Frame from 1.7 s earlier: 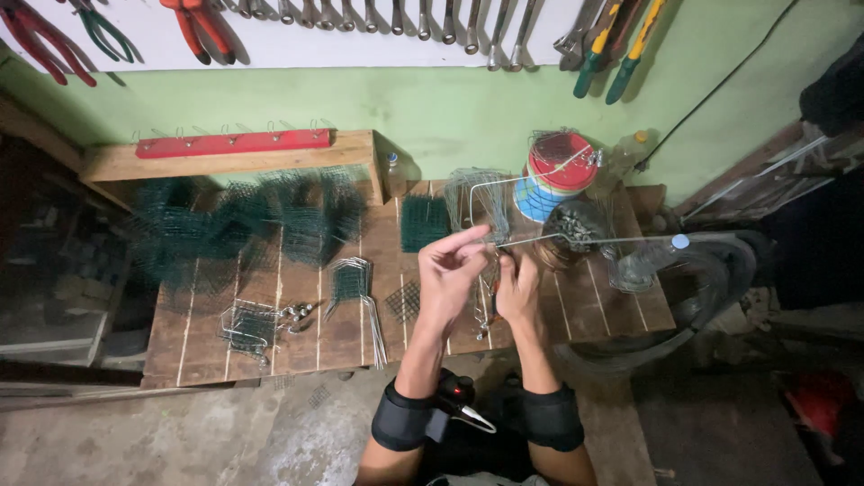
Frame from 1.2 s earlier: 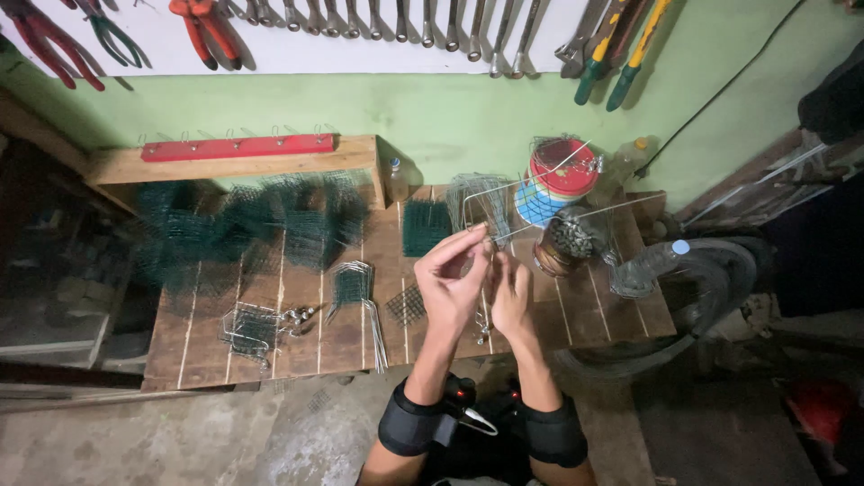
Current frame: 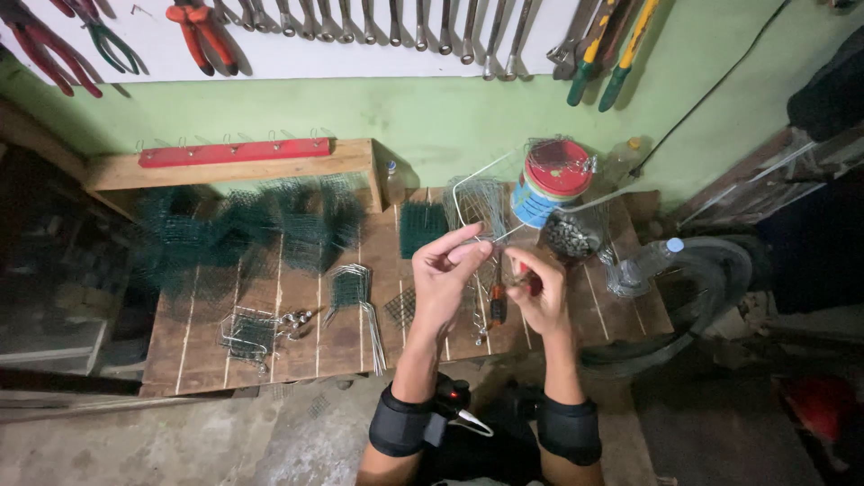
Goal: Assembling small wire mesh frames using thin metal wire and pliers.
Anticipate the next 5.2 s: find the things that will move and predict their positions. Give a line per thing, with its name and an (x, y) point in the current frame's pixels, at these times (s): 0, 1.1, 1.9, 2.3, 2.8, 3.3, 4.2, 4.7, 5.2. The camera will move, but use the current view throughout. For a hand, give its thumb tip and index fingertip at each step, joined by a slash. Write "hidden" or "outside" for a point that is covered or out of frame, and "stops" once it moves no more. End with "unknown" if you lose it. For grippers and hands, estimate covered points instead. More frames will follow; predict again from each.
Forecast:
bent wire frame with small mesh piece: (486, 223) (509, 235) (524, 252) (525, 252) (524, 242) (520, 242) (534, 225) (576, 236) (565, 245)
red-handled pliers: (520, 270) (536, 263) (535, 259) (533, 260) (529, 258) (528, 260) (587, 248) (625, 248) (636, 246)
left hand: (483, 251)/(479, 226) (491, 258)/(492, 233) (496, 265)/(507, 246) (495, 266)/(505, 246) (493, 262)/(503, 244) (494, 261)/(499, 240) (524, 248)/(517, 232) (542, 255)/(541, 227) (548, 265)/(548, 241)
right hand: (504, 286)/(508, 251) (516, 263)/(529, 239) (515, 274)/(536, 240) (511, 270)/(537, 247) (511, 272)/(531, 243) (509, 267)/(523, 247) (575, 235)/(565, 237) (613, 239)/(607, 247) (619, 228)/(621, 214)

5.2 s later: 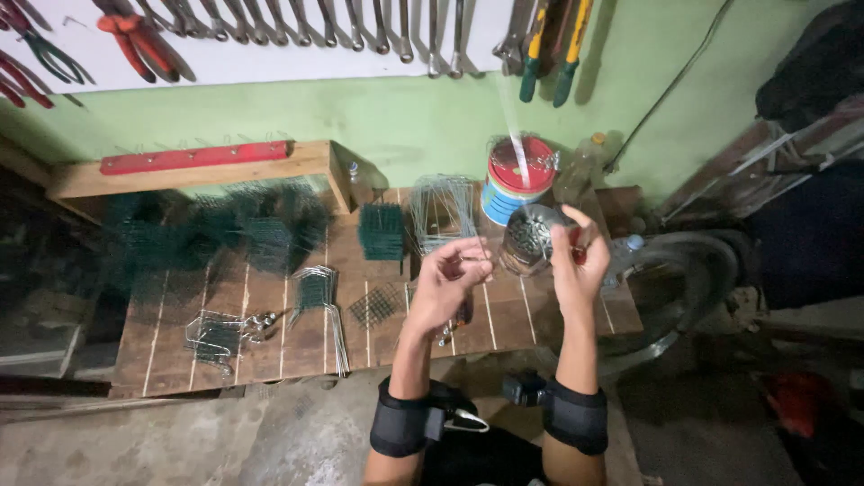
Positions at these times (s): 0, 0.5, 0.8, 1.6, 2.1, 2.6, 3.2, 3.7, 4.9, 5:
bent wire frame with small mesh piece: (502, 246) (475, 240) (470, 240) (474, 240) (470, 238) (470, 242) (471, 240) (471, 240) (464, 233) (464, 234)
red-handled pliers: (574, 243) (550, 250) (546, 246) (548, 244) (545, 242) (548, 249) (545, 251) (543, 249) (512, 264) (511, 264)
left hand: (485, 266)/(485, 242) (489, 255)/(469, 219) (493, 257)/(457, 210) (492, 256)/(447, 206) (464, 248)/(463, 234) (464, 248)/(472, 237) (450, 242)/(459, 233) (480, 250)/(464, 219) (454, 239)/(441, 213) (454, 239)/(441, 213)
right hand: (555, 226)/(559, 211) (525, 233)/(521, 221) (524, 228)/(519, 214) (524, 230)/(519, 214) (525, 224)/(522, 211) (539, 224)/(538, 205) (537, 224)/(536, 207) (525, 224)/(522, 207) (486, 250)/(490, 237) (484, 250)/(488, 237)

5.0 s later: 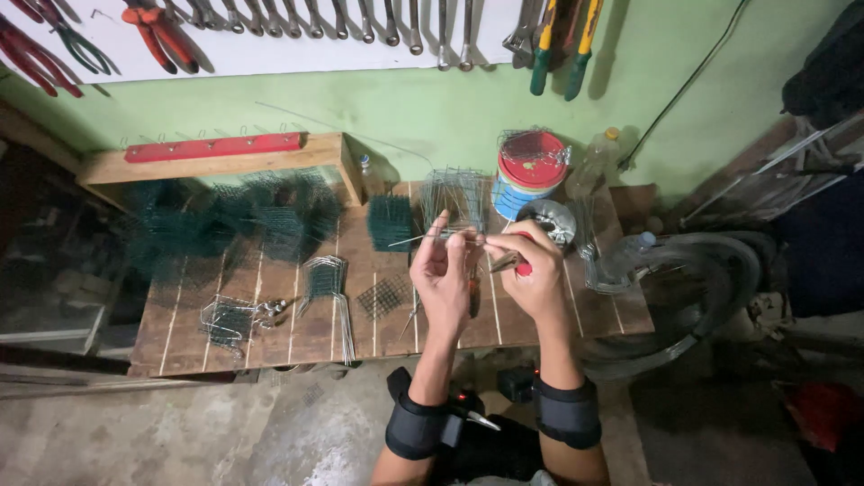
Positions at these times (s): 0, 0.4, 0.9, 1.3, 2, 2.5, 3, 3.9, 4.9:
red-handled pliers: (513, 265) (514, 267) (512, 269) (512, 272) (525, 253) (521, 244) (529, 252) (530, 255) (516, 260)
left hand: (457, 238)/(447, 211) (475, 248)/(447, 211) (472, 247)/(442, 210) (474, 251)/(459, 228) (482, 249)/(465, 226) (477, 248)/(462, 230) (472, 247)/(449, 218) (493, 253)/(481, 224) (490, 248)/(478, 223)
right hand: (487, 249)/(490, 237) (491, 248)/(493, 238) (489, 251)/(492, 242) (485, 259)/(491, 244) (497, 247)/(523, 241) (494, 242)/(516, 235) (520, 242)/(521, 238) (505, 260)/(522, 234) (506, 253)/(506, 247)

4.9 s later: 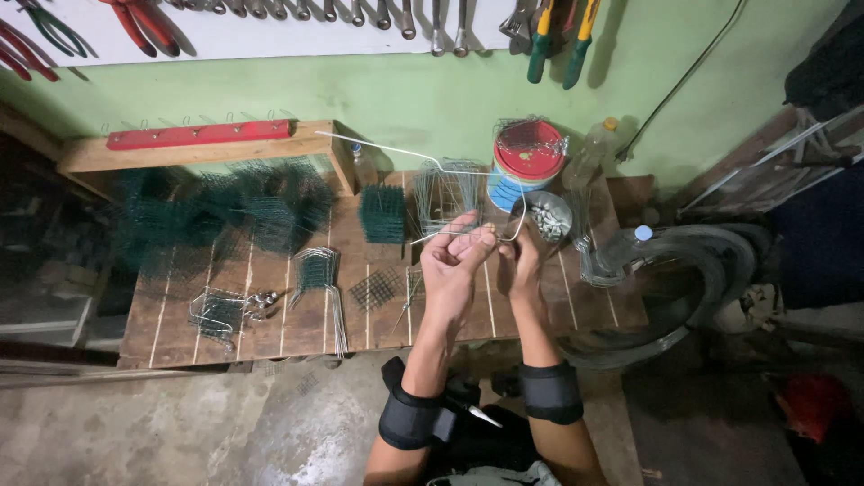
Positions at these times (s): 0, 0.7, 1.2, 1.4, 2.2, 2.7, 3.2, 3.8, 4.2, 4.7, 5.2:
bent wire frame with small mesh piece: (475, 227) (460, 224) (467, 228) (466, 228) (464, 229) (471, 230) (478, 231) (468, 233) (461, 233) (453, 232) (436, 229)
red-handled pliers: (513, 251) (523, 245) (519, 264) (519, 264) (508, 261) (515, 249) (517, 248) (505, 263) (497, 264) (487, 265) (468, 270)
left hand: (486, 239)/(474, 212) (476, 235)/(459, 210) (483, 239)/(465, 214) (482, 239)/(466, 213) (475, 239)/(461, 216) (484, 244)/(467, 213) (494, 246)/(482, 215) (484, 245)/(468, 219) (482, 249)/(464, 225) (473, 245)/(456, 226) (454, 235)/(444, 219)
right hand: (503, 244)/(503, 237) (514, 244)/(507, 228) (504, 235)/(508, 227) (500, 237)/(503, 231) (503, 244)/(497, 227) (502, 251)/(511, 229) (507, 247)/(510, 234) (503, 248)/(489, 235) (501, 247)/(473, 252) (496, 245)/(465, 252) (479, 240)/(466, 268)

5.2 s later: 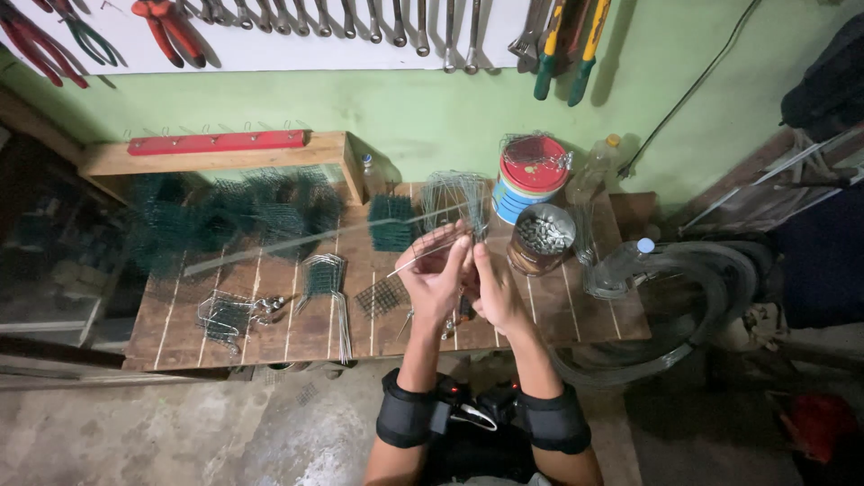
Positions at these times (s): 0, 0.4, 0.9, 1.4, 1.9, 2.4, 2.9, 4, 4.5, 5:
bent wire frame with small mesh piece: (445, 235) (451, 231) (465, 239) (464, 238) (469, 236) (478, 239) (488, 238) (490, 233) (499, 234) (479, 223)
red-handled pliers: (475, 277) (501, 255) (509, 263) (507, 264) (512, 261) (547, 256) (547, 248) (546, 246) (558, 252) (515, 265)
left hand: (463, 241)/(454, 225) (459, 246)/(439, 212) (470, 255)/(453, 222) (472, 258)/(456, 218) (479, 253)/(458, 211) (489, 252)/(476, 216) (490, 245)/(473, 212) (489, 240)/(478, 219) (474, 242)/(471, 222) (481, 239)/(479, 213)
right hand: (487, 248)/(473, 275) (483, 257)/(495, 239) (487, 270)/(504, 245) (484, 270)/(504, 251) (488, 261)/(513, 260) (524, 258)/(529, 246) (524, 245)/(522, 249) (517, 243)/(517, 254) (539, 248)/(536, 252) (514, 249)/(509, 254)

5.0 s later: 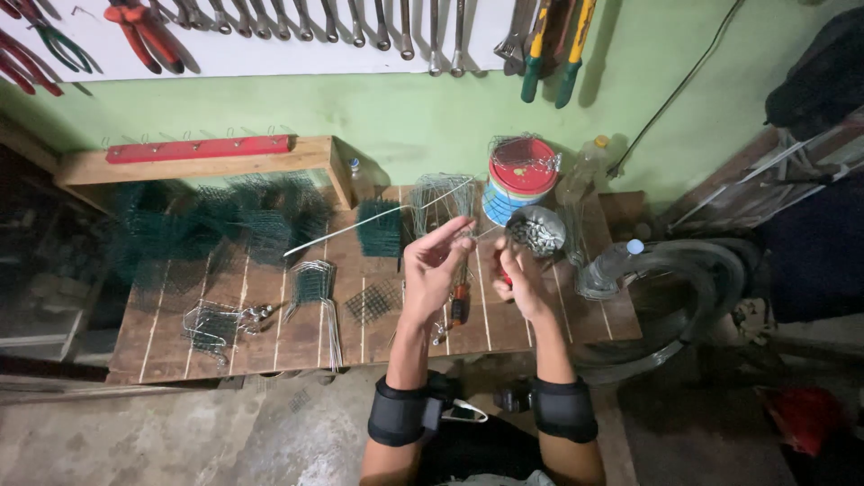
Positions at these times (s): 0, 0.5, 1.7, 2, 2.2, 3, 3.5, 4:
bent wire frame with small mesh piece: (466, 227) (455, 228) (457, 237) (461, 241) (453, 240) (473, 253) (469, 241) (454, 242)
red-handled pliers: (504, 267) (482, 271) (477, 281) (475, 285) (475, 282) (505, 269) (491, 274) (474, 288)
left hand: (468, 243)/(466, 217) (462, 244)/(458, 218) (457, 249)/(464, 220) (459, 262)/(475, 228) (452, 251)/(457, 224) (472, 273)/(479, 238) (474, 255)/(468, 222) (456, 263)/(463, 228)
right hand: (502, 251)/(497, 257) (484, 250)/(471, 272) (481, 250)/(471, 273) (479, 255)/(471, 277) (476, 256)/(465, 276) (484, 277)/(486, 254) (491, 263)/(484, 251) (483, 256)/(469, 283)

